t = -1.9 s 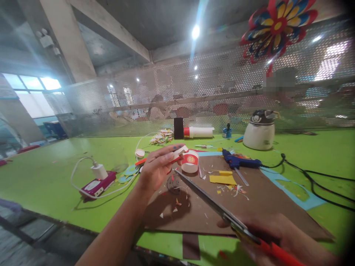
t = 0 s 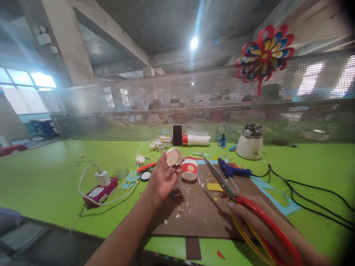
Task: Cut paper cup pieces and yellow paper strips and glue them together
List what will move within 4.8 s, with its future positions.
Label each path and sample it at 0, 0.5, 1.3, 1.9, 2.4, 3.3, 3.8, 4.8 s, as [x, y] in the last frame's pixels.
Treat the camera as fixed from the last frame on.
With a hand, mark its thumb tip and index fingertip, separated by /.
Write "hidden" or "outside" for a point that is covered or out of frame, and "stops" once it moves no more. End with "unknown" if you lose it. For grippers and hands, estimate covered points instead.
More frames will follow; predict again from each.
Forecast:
red and yellow handled scissors: [233, 195] [215, 190] [223, 197] [233, 196] [228, 204] [226, 208] [230, 203] [227, 196]
notched white paper cup bottom: [174, 157] [168, 157] [173, 161] [176, 162] [179, 161] [181, 160] [174, 157] [172, 165]
left hand: [168, 153]/[176, 153] [165, 153]/[172, 150] [169, 154]/[179, 158] [169, 156]/[179, 157] [173, 159]/[183, 156] [176, 160]/[182, 156] [169, 154]/[176, 155] [166, 153]/[177, 164]
right hand: [232, 202]/[229, 213] [211, 200]/[213, 203] [220, 202]/[215, 199] [232, 203]/[219, 194] [231, 217]/[215, 197] [229, 215]/[213, 203] [235, 215]/[215, 198] [226, 192]/[224, 184]

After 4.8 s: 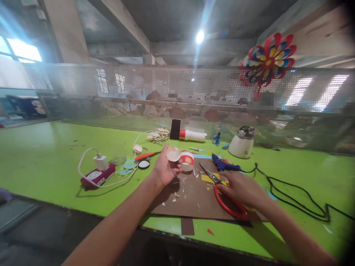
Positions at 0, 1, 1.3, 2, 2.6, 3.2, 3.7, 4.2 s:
red and yellow handled scissors: [220, 185] [223, 197] [223, 197] [223, 197] [223, 197] [223, 197] [221, 196] [231, 190]
notched white paper cup bottom: [173, 154] [194, 166] [195, 176] [197, 170] [196, 168] [192, 180] [194, 189] [194, 189]
left hand: [168, 143]/[178, 154] [187, 153]/[193, 165] [192, 173]/[197, 164] [196, 178]/[195, 163] [195, 175]/[194, 164] [169, 146]/[168, 147] [172, 152]/[170, 154] [168, 151]/[168, 150]
right hand: [219, 182]/[218, 175] [200, 165]/[198, 170] [198, 169]/[198, 173] [202, 163]/[200, 170] [197, 176]/[191, 162] [194, 187]/[190, 174] [203, 176]/[201, 170] [193, 194]/[190, 184]

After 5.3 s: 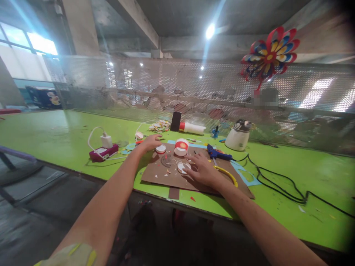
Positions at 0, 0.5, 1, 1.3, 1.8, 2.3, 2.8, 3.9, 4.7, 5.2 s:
red and yellow handled scissors: [216, 168] [205, 169] [207, 168] [206, 167] [208, 167] [208, 167] [241, 152] [215, 151] [207, 148] [208, 148]
yellow paper piece: [199, 163] [199, 163] [199, 163] [199, 163] [199, 163] [199, 163] [199, 163] [196, 151] [197, 156] [190, 154]
left hand: [163, 143]/[163, 138] [163, 153]/[166, 140] [166, 152]/[167, 143] [167, 147]/[167, 141] [171, 141]/[173, 139] [156, 127]/[157, 124] [187, 145]/[189, 145] [191, 149]/[196, 149] [192, 147]/[193, 151] [194, 153]/[194, 155]
right hand: [185, 169]/[184, 159] [198, 154]/[198, 151] [201, 153]/[202, 150] [203, 161]/[203, 158] [209, 164]/[209, 160] [210, 172]/[210, 168] [228, 156]/[229, 152] [204, 156]/[210, 150] [200, 155]/[201, 146] [199, 155]/[201, 148]

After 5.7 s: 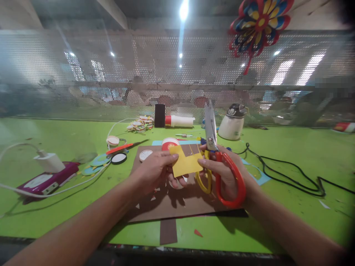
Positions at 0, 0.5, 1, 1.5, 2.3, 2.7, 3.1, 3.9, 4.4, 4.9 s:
red and yellow handled scissors: [213, 149] [212, 149] [207, 152] [205, 157] [209, 152] [208, 151] [210, 151] [209, 151] [214, 149] [211, 153]
yellow paper piece: [186, 162] [185, 163] [173, 153] [184, 163] [186, 160] [184, 160] [185, 159] [186, 160] [182, 156] [185, 161]
left hand: [183, 156]/[187, 164] [182, 156]/[185, 158] [173, 152]/[173, 149] [187, 167]/[188, 159] [185, 157]/[183, 163] [184, 156]/[185, 158] [182, 154]/[186, 157] [183, 158]/[181, 159] [186, 159]/[188, 157] [189, 162]/[194, 160]
right hand: [201, 159]/[201, 150] [199, 161]/[200, 150] [196, 160]/[196, 155] [194, 169]/[194, 156] [197, 165]/[197, 155] [197, 166]/[197, 155] [199, 166]/[199, 157] [199, 164]/[197, 156] [204, 152]/[200, 152] [197, 164]/[195, 155]

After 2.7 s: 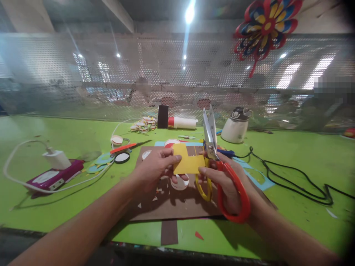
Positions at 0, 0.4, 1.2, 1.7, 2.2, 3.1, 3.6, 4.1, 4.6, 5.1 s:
left hand: [188, 158]/[189, 160] [186, 156]/[189, 160] [187, 160]/[185, 161] [190, 161]/[192, 160] [193, 165]/[198, 162] [196, 168]/[199, 173] [194, 169]/[195, 173] [197, 175]/[198, 177] [198, 180]/[202, 178] [204, 182]/[204, 184]
right hand: [201, 169]/[201, 157] [203, 169]/[203, 160] [203, 167]/[201, 159] [208, 155]/[204, 155] [201, 167]/[199, 158] [199, 173]/[200, 159] [202, 163]/[201, 157] [200, 168]/[199, 159] stops

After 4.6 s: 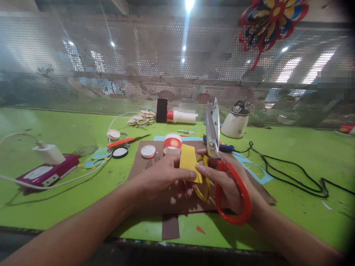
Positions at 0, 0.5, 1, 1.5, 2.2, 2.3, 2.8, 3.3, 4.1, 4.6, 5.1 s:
red and yellow handled scissors: [214, 152] [216, 152] [218, 151] [225, 147] [218, 149] [212, 157] [212, 168] [214, 171] [218, 175] [216, 172] [211, 171]
yellow paper piece: [189, 163] [190, 160] [193, 158] [201, 150] [173, 123] [167, 120] [171, 124] [175, 132] [171, 136] [174, 134] [175, 136]
left hand: [200, 175]/[204, 173] [206, 177]/[206, 178] [203, 176]/[204, 176] [205, 167]/[200, 165] [175, 136]/[175, 135] [168, 131]/[168, 132] [167, 133]/[164, 136] [168, 140]/[167, 141] [164, 146]/[165, 146] [166, 139]/[160, 139] [167, 140]/[166, 131]
right hand: [200, 164]/[198, 154] [201, 164]/[200, 153] [202, 167]/[203, 157] [207, 155]/[202, 149] [206, 154]/[202, 151] [201, 161]/[197, 158] [204, 181]/[196, 175] [210, 182]/[203, 181] [211, 187]/[211, 186] [208, 183]/[210, 184] [205, 183]/[200, 181]

